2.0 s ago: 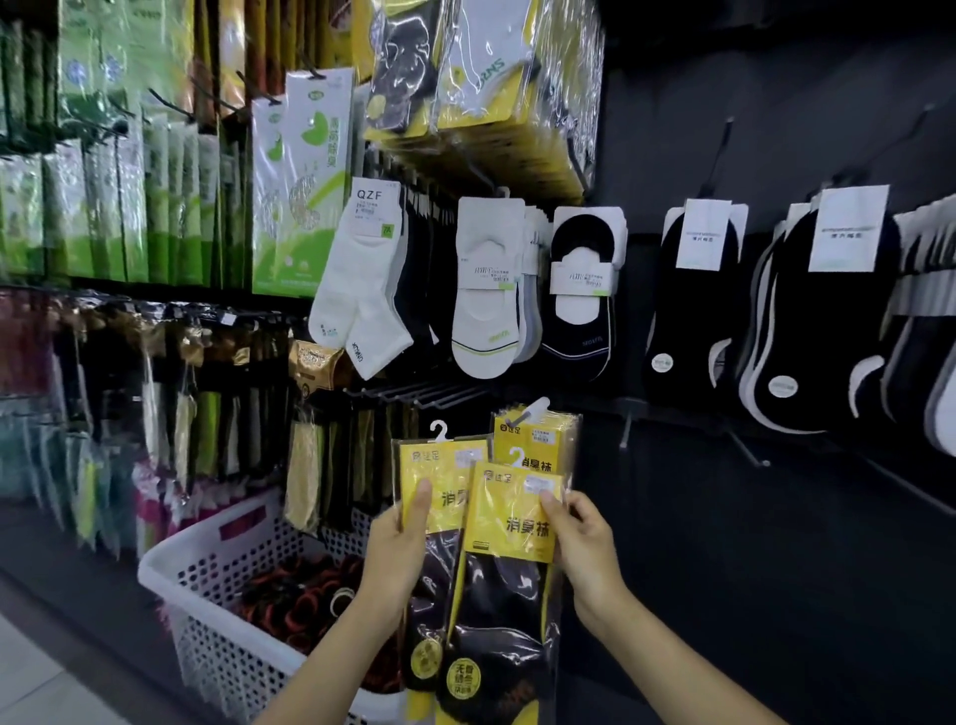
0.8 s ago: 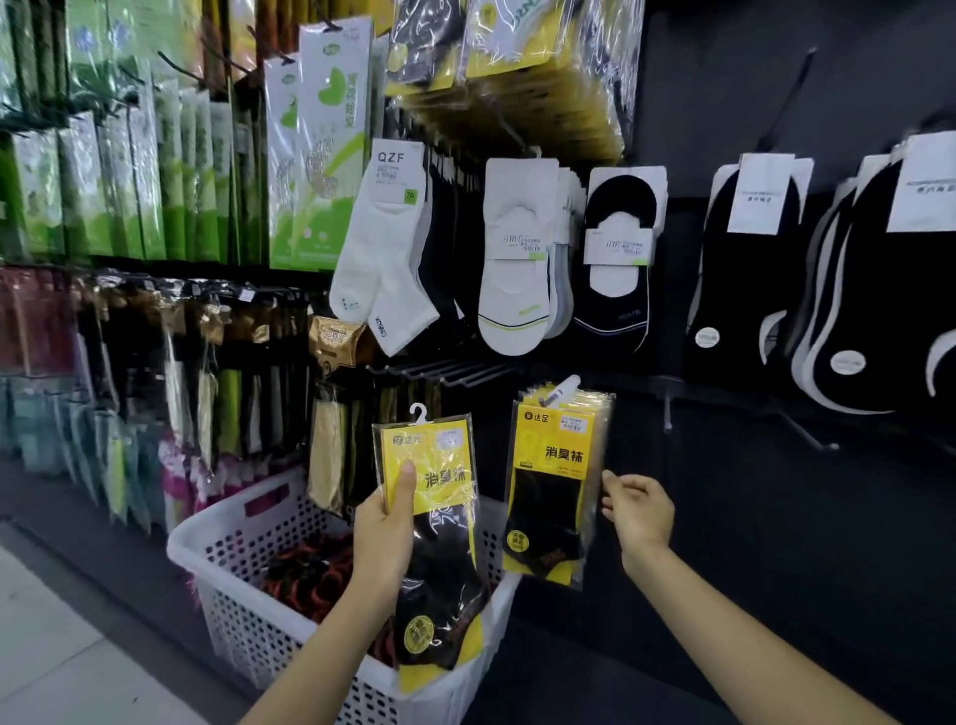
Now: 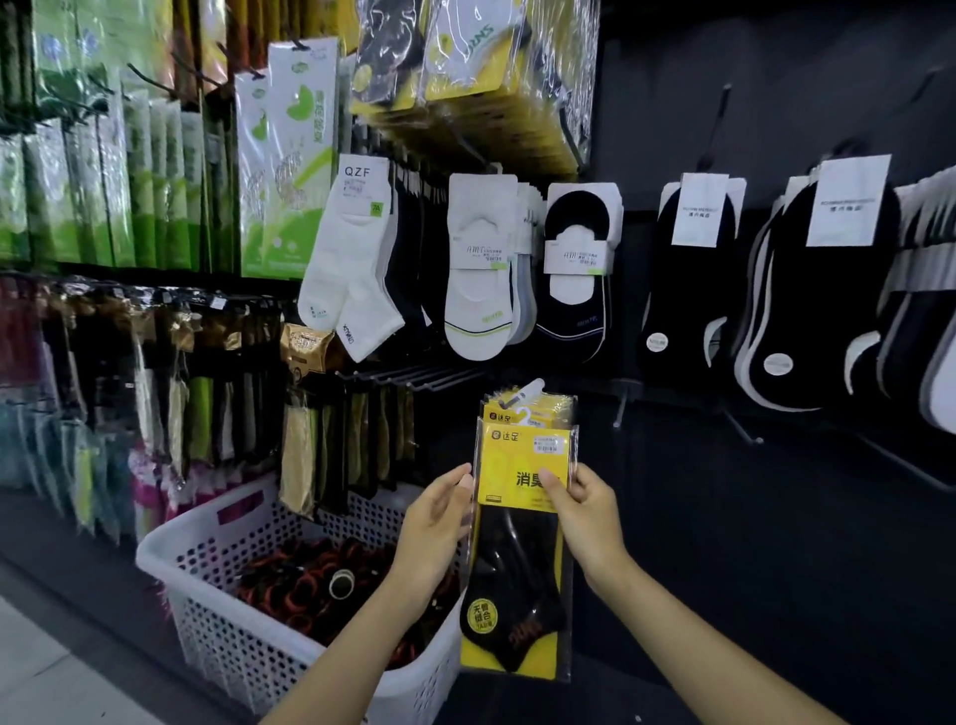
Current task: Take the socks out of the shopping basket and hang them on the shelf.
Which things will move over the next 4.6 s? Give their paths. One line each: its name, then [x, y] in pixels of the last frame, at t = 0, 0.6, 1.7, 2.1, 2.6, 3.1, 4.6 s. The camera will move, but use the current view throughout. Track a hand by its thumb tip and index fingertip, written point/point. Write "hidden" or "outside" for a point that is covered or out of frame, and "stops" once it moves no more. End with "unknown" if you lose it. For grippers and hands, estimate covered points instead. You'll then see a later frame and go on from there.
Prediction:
black socks in yellow pack: [518, 547] [508, 507] [513, 470] stops
left hand: [470, 479]/[475, 462] [489, 450]/[477, 436] outside outside outside outside outside
right hand: [542, 470]/[537, 463] [529, 449]/[530, 458] outside outside outside outside outside

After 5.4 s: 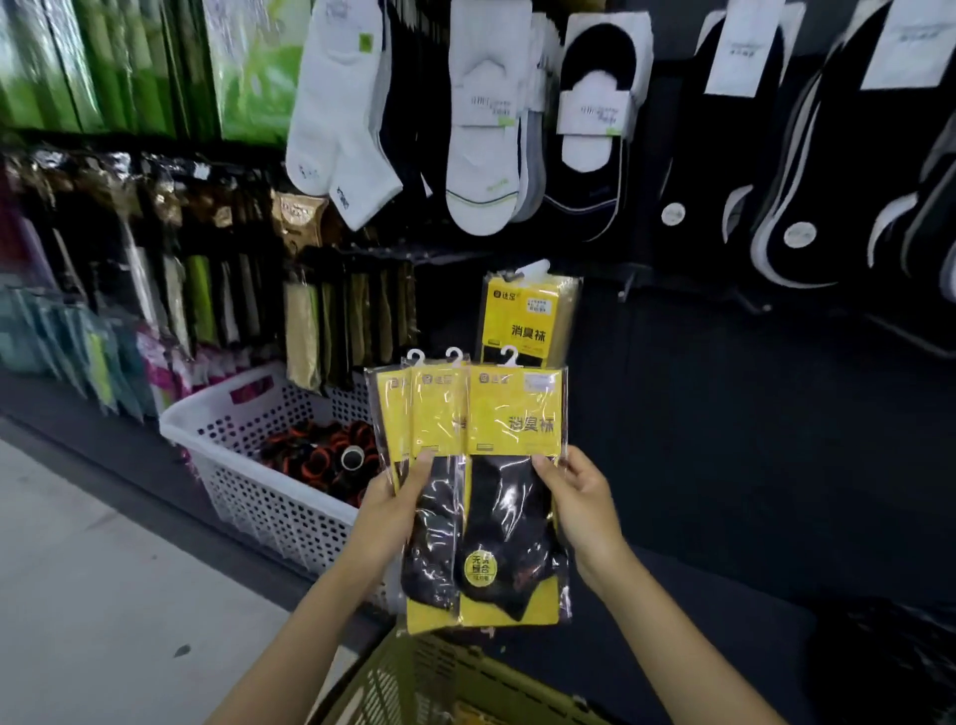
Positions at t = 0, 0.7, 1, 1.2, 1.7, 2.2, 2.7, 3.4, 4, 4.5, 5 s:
black socks in yellow pack: [512, 496] [504, 373] [515, 353] [529, 345] [544, 260] [544, 260] [544, 260] hidden hidden hidden hidden
black socks in yellow pack: [436, 496] [389, 354] [401, 349] [409, 352] [438, 402] [516, 382] [510, 361] [556, 263] [556, 263] [556, 263] hidden
black socks in yellow pack: [396, 471] [355, 374] [363, 375] [369, 374] [401, 407] [403, 414] [399, 408] [449, 432] [512, 411] [503, 402] [522, 368]
left hand: [427, 449]/[427, 478] [381, 338]/[375, 376] [392, 345]/[371, 382] [397, 346]/[385, 376] [437, 385]/[434, 399] [383, 346]/[360, 406] [377, 341]/[349, 384] [438, 366]/[426, 416] [480, 354]/[475, 328] [481, 354]/[469, 331] [500, 332]/[485, 315]
right hand: [533, 455]/[525, 456] [531, 353]/[525, 353] [535, 342]/[535, 348] [550, 339]/[554, 349] [493, 364]/[482, 367] [546, 324]/[539, 318] [538, 314]/[533, 324] [516, 347]/[504, 355] [553, 323]/[551, 324] [537, 321]/[536, 326] [546, 327]/[545, 338]

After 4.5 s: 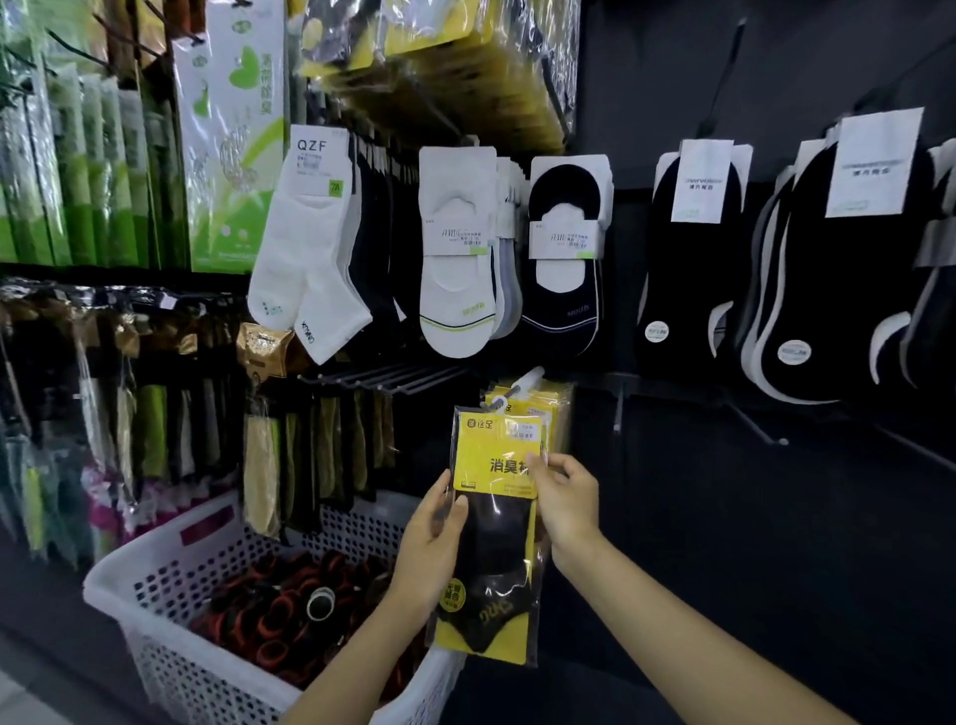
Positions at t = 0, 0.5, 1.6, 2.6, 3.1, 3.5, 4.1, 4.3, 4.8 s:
black socks in yellow pack: [494, 535] [513, 488] [512, 461] [512, 461] [512, 461] [512, 461] hidden hidden hidden
grey socks in yellow pack: hidden hidden hidden outside [541, 692] [531, 565] [512, 503] [512, 488] [524, 481]
black socks in yellow pack: hidden hidden hidden outside [506, 719] [399, 579] [410, 542] [426, 551] [496, 593]
black socks in yellow pack: hidden hidden outside outside [443, 711] [340, 596] [354, 555] [371, 563] [437, 587]
left hand: [465, 498]/[450, 466] [485, 462]/[468, 441] outside outside [426, 648]/[424, 616] [326, 526]/[319, 508] [349, 483]/[333, 481] [363, 493]/[349, 479] [431, 520]/[429, 497]
right hand: [526, 453]/[525, 458] [536, 453]/[535, 464] outside outside [542, 646]/[515, 666] [557, 520]/[536, 527] [531, 482]/[520, 488] [544, 496]/[544, 508] [488, 498]/[467, 505]

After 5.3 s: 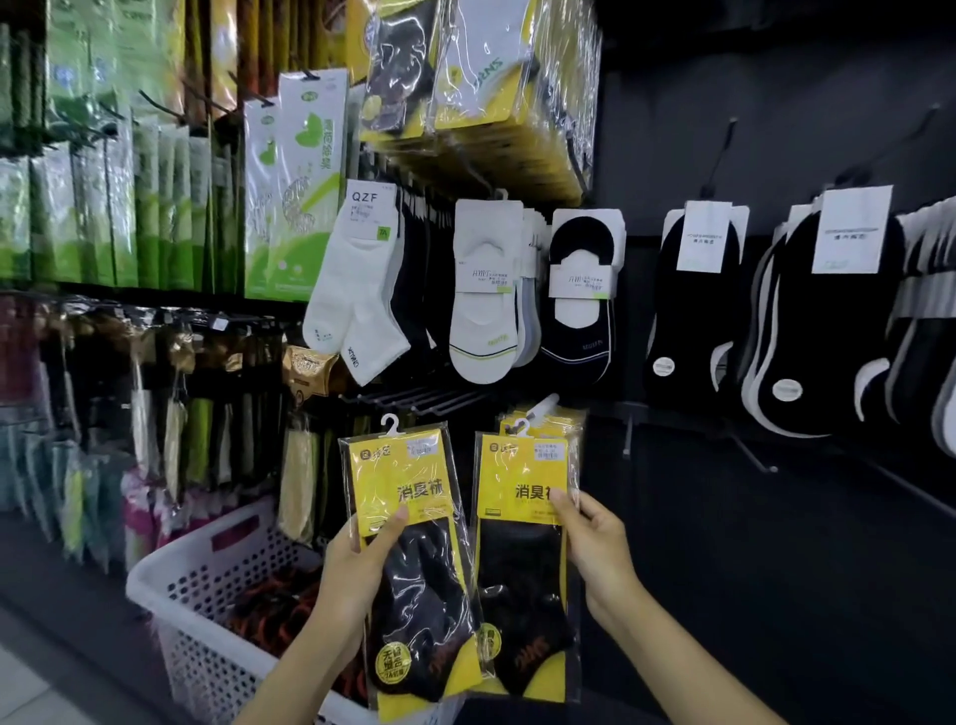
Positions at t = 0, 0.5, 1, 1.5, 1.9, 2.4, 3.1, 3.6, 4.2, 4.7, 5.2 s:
black socks in yellow pack: [526, 565] [518, 532] [541, 486] [541, 486] hidden hidden hidden hidden hidden hidden hidden
black socks in yellow pack: [412, 568] [413, 565] [474, 585] [507, 570] [509, 538] [521, 502] stops
black socks in yellow pack: hidden hidden hidden hidden hidden hidden outside outside outside [499, 648] [512, 556]
black socks in yellow pack: hidden hidden hidden hidden hidden hidden hidden hidden outside [429, 633] [386, 558]
white socks in yellow pack: hidden hidden hidden hidden hidden hidden hidden hidden hidden [401, 595] [334, 534]
left hand: [403, 504]/[371, 492] [405, 500]/[391, 490] [479, 525]/[477, 512] [490, 507]/[473, 468] [501, 495]/[480, 462] [488, 549]/[461, 519] outside outside outside [428, 558]/[443, 565] [365, 492]/[358, 498]
right hand: [550, 491]/[542, 485] [540, 478]/[540, 483] [518, 493]/[503, 496] [526, 477]/[520, 481] [527, 476]/[537, 488] [556, 560]/[567, 554] outside outside outside [529, 574]/[526, 565] [538, 485]/[531, 490]

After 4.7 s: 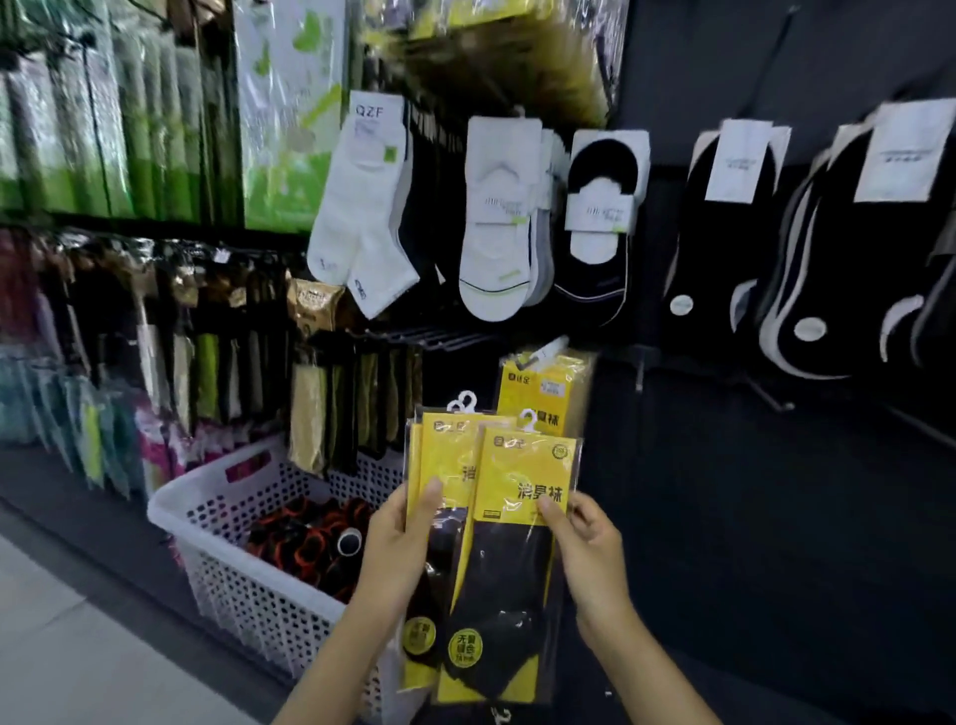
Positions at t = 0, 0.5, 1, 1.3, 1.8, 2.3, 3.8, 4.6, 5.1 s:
black socks in yellow pack: [506, 565] [520, 484] [525, 450] [543, 409] hidden hidden hidden hidden hidden
black socks in yellow pack: [439, 550] [397, 482] [426, 509] [470, 527] [525, 494] [516, 478] hidden hidden hidden
white socks in yellow pack: [412, 516] [351, 466] [379, 471] [424, 477] [413, 504] [406, 502] [513, 470] [510, 430] [510, 430]
left hand: [438, 482]/[453, 491] [375, 419]/[369, 425] [409, 434]/[409, 425] [459, 449]/[451, 433] [386, 417]/[386, 439] [381, 416]/[389, 429] [480, 435]/[473, 423] outside outside
right hand: [537, 501]/[533, 493] [547, 419]/[540, 424] [566, 439]/[571, 438] [518, 435]/[506, 435] [559, 395]/[549, 398] [546, 397]/[543, 413] [533, 432]/[535, 438] outside outside

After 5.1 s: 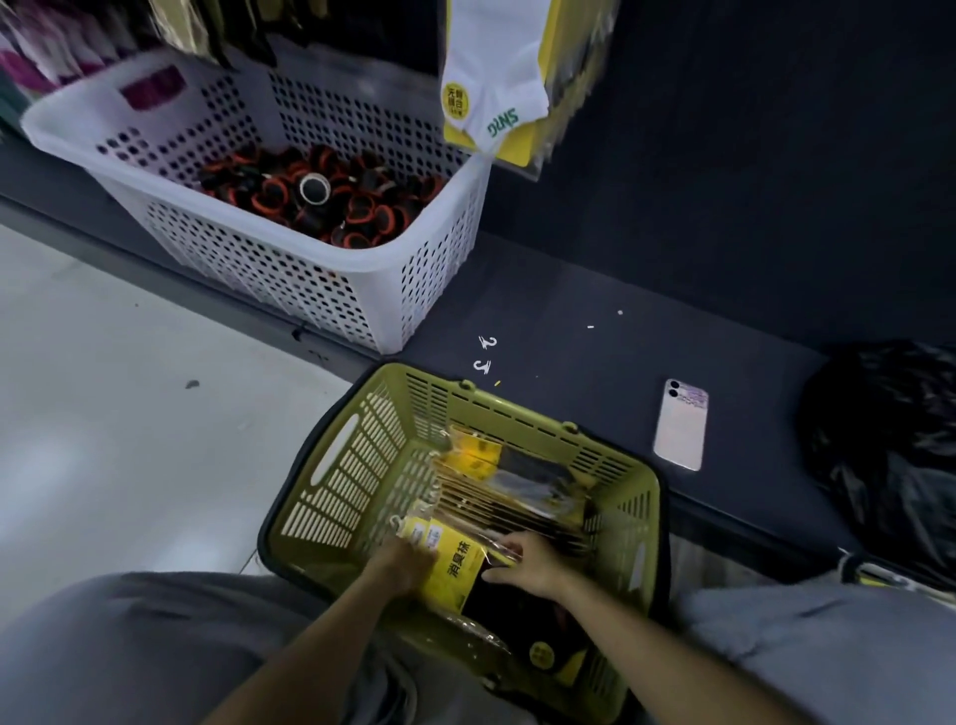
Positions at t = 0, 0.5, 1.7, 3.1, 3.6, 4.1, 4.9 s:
black socks in yellow pack: [500, 601] [510, 537] [449, 109] outside [805, 13] outside outside
grey socks in yellow pack: hidden [457, 539] [351, 130] [409, 17] [499, 38] [473, 53] [644, 120]
white socks in yellow pack: hidden hidden [257, 21] outside outside outside [507, 65]
left hand: [422, 541]/[405, 533] [454, 475]/[377, 470] outside outside outside outside outside
right hand: [484, 576]/[491, 549] [498, 500]/[499, 489] [517, 17]/[510, 19] outside outside outside outside

